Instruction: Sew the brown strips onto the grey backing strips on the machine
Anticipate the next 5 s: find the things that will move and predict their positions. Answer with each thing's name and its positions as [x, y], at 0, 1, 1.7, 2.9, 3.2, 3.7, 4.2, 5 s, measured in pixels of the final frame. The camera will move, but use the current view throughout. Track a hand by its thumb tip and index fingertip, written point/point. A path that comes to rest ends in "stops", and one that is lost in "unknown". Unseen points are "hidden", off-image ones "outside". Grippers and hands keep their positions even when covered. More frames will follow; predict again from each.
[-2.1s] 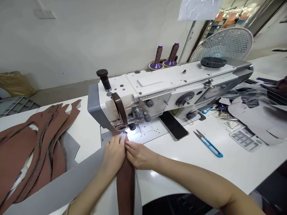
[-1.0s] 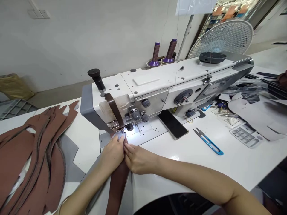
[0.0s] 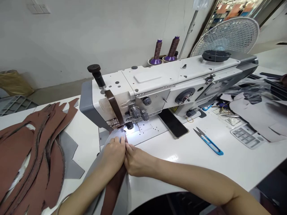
brown strip with grey edge panel: [115, 186] [116, 182] [118, 176] [129, 173] [127, 169] [121, 162] [122, 150] [122, 145]
wide grey backing strip: [98, 197] [103, 189] [105, 183] [115, 137] [117, 136] [119, 134] [122, 135] [123, 136]
right hand: [126, 159]/[123, 153] [125, 155]/[124, 151] [125, 155]/[124, 153] [126, 152]/[125, 151] [125, 151]/[125, 151] [124, 150]/[122, 146] [127, 153]/[124, 149] [126, 150]/[123, 147]

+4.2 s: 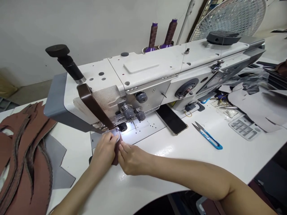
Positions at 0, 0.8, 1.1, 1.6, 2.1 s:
brown strip with grey edge panel: [117, 152] [117, 146] [118, 137] [117, 133] [117, 132]
left hand: [115, 144]/[119, 142] [113, 140]/[119, 137] [113, 138]/[118, 140] [112, 137]/[116, 135] [110, 134]/[114, 135]
right hand: [122, 155]/[119, 151] [121, 152]/[118, 149] [119, 152]/[116, 148] [119, 150]/[113, 143] [119, 151]/[114, 143]

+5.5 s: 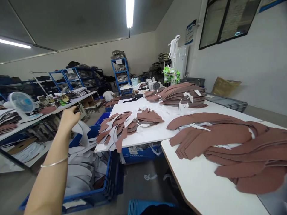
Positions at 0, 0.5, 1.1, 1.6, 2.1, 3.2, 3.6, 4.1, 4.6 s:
narrow curved brown strip: hidden hidden hidden [242, 148] outside hidden outside hidden hidden

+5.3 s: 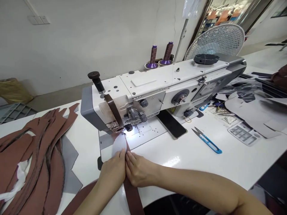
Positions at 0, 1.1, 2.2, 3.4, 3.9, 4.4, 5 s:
narrow curved brown strip: [132, 192] [128, 183] [124, 180] [125, 146] stops
curved brown strip with grey back: [87, 194] [93, 173] [91, 176] [119, 139] [120, 138] [121, 138] [122, 137]
left hand: [120, 161]/[123, 149] [121, 149]/[124, 141] [120, 146]/[123, 140] [118, 148]/[122, 144] [121, 146]/[124, 146] [120, 145]/[122, 141] [121, 145]/[124, 147]
right hand: [128, 169]/[124, 161] [126, 162]/[123, 154] [126, 161]/[122, 154] [121, 166]/[118, 159] [121, 163]/[119, 157] [121, 159]/[120, 153] [125, 158]/[121, 151]

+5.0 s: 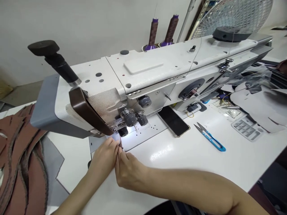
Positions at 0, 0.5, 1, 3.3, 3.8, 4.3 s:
narrow curved brown strip: [120, 145] [119, 140] [119, 140] hidden hidden outside
curved brown strip with grey back: [116, 137] [117, 137] [117, 137] hidden hidden [90, 204]
left hand: [115, 146]/[118, 148] [114, 144]/[119, 141] [113, 141]/[117, 139] unknown
right hand: [120, 163]/[115, 154] [119, 155]/[115, 149] [123, 152]/[117, 142] unknown

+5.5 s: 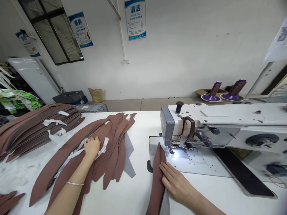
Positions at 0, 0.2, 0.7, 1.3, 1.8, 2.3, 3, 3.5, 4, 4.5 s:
narrow curved brown strip: [157, 182] [158, 185] [158, 186] [157, 190] [159, 185] [159, 173] [160, 177] [158, 191] stops
curved brown strip with grey back: [165, 202] [166, 203] [165, 204] [166, 210] [167, 203] [165, 189] [167, 194] [167, 208] [165, 214] outside
wide grey backing strip: hidden hidden hidden hidden hidden [75, 143] [73, 144] [122, 171] [116, 170] [118, 172]
bundle of brown strips with white tie: [81, 158] [77, 160] [78, 159] [90, 150] [85, 163] [81, 160] stops
left hand: [99, 142]/[97, 140] [99, 141]/[99, 137] [101, 140]/[95, 136] [99, 126]/[99, 126] [107, 130]/[108, 127] [88, 133]/[86, 134] [87, 133]/[84, 133] [119, 154]/[126, 154] [155, 172]/[158, 159] [149, 165]/[153, 160]

